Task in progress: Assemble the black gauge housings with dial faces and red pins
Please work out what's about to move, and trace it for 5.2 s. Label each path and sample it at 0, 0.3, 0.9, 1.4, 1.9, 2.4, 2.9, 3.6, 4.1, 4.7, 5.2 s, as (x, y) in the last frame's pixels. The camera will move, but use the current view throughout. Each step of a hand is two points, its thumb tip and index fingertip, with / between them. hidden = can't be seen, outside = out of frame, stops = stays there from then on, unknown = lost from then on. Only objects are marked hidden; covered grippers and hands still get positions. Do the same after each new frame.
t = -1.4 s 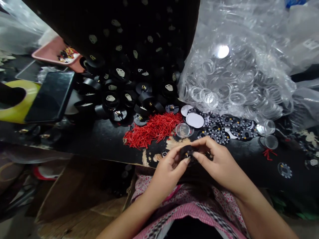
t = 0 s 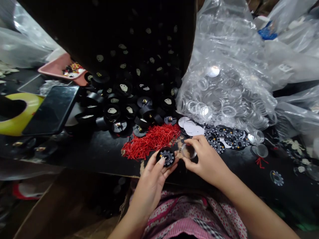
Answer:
black round gauge housing: (165, 157) (159, 156) (170, 155) (176, 155) (177, 157) (176, 157) (180, 155) (179, 154) (183, 163) hidden hidden
black printed dial face: (166, 157) (161, 155) (171, 155) (176, 154) (180, 158) (176, 157) (177, 155) (179, 153) hidden hidden hidden
clear plastic lens cover: hidden hidden hidden hidden hidden hidden hidden (207, 123) (183, 162) hidden hidden
left hand: (164, 157)/(166, 151) (158, 155)/(159, 150) (167, 154)/(169, 148) (175, 156)/(174, 144) (180, 161)/(180, 152) (179, 162)/(179, 150) (177, 156)/(180, 152) (171, 148)/(179, 147) (189, 164)/(189, 150) (101, 180)/(97, 164) (94, 127)/(87, 118)
right hand: (186, 157)/(184, 144) (212, 121)/(219, 106) (185, 153)/(186, 155) (182, 160)/(182, 165) (185, 160)/(187, 168) (185, 161)/(183, 163) (186, 156)/(184, 161) (208, 127)/(205, 118) (188, 146)/(189, 158) (165, 171)/(165, 178) unknown

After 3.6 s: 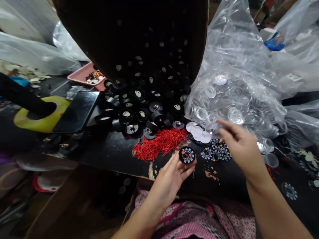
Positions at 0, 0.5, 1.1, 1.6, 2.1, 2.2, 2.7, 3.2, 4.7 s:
black round gauge housing: (187, 156) (191, 166) hidden hidden hidden hidden hidden hidden hidden
black round gauge housing: hidden hidden hidden (105, 128) (187, 175) (187, 169) (183, 164) (190, 160) hidden
black printed dial face: hidden hidden hidden hidden hidden hidden (207, 152) (201, 164) hidden
clear plastic lens cover: (215, 127) (191, 164) hidden hidden hidden hidden hidden hidden hidden
left hand: (180, 150)/(188, 149) (197, 167)/(197, 153) (115, 176)/(112, 161) (112, 127)/(107, 119) (186, 189)/(189, 167) (184, 178)/(182, 157) (179, 158)/(184, 156) (186, 160)/(189, 151) unknown
right hand: (217, 132)/(213, 122) (197, 148)/(197, 161) (174, 172)/(173, 178) unknown

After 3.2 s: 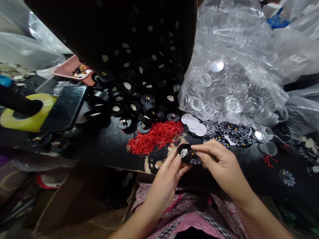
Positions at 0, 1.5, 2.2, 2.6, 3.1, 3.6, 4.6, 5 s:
black round gauge housing: (184, 153) hidden (147, 150) (153, 153) (159, 153) (167, 151) (178, 154) (176, 158)
black printed dial face: (195, 157) hidden (148, 150) (154, 152) (160, 152) (167, 150) (180, 155) hidden
red pointer pin: hidden hidden hidden hidden (181, 144) (178, 146) (181, 158) hidden
right hand: (198, 150)/(190, 147) (229, 155)/(228, 158) (212, 155)/(206, 153) (180, 138)/(180, 139) (185, 144)/(185, 146) (182, 149)/(182, 151) (186, 158)/(187, 166) (183, 161)/(188, 171)

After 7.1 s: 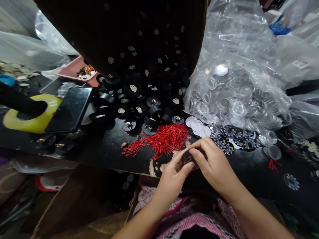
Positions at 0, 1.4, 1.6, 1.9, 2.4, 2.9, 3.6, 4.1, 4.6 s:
black round gauge housing: hidden (126, 129) (125, 130) (125, 132) (168, 169) (179, 168) (187, 163) (187, 162) (189, 157)
black printed dial face: hidden hidden hidden hidden hidden hidden (219, 142) (219, 141) (202, 155)
left hand: (195, 161)/(193, 147) (132, 130)/(125, 118) (131, 131)/(122, 118) (130, 132)/(121, 118) (170, 174)/(157, 155) (176, 161)/(181, 154) (180, 157)/(187, 153) (180, 157)/(186, 154) (183, 154)/(189, 147)

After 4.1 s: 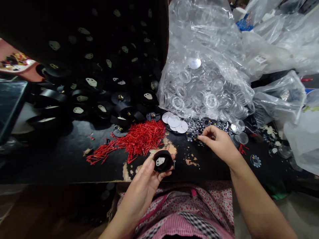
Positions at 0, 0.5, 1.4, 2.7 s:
black round gauge housing: (162, 161) (164, 155) (151, 167) (155, 155)
black printed dial face: (195, 135) (177, 151) (152, 166) (157, 154)
left hand: (154, 158)/(162, 152) (157, 153)/(164, 145) (154, 169)/(154, 157) (160, 158)/(160, 148)
right hand: (199, 135)/(203, 137) (178, 149)/(173, 145) (170, 157)/(168, 156) (164, 159)/(163, 164)

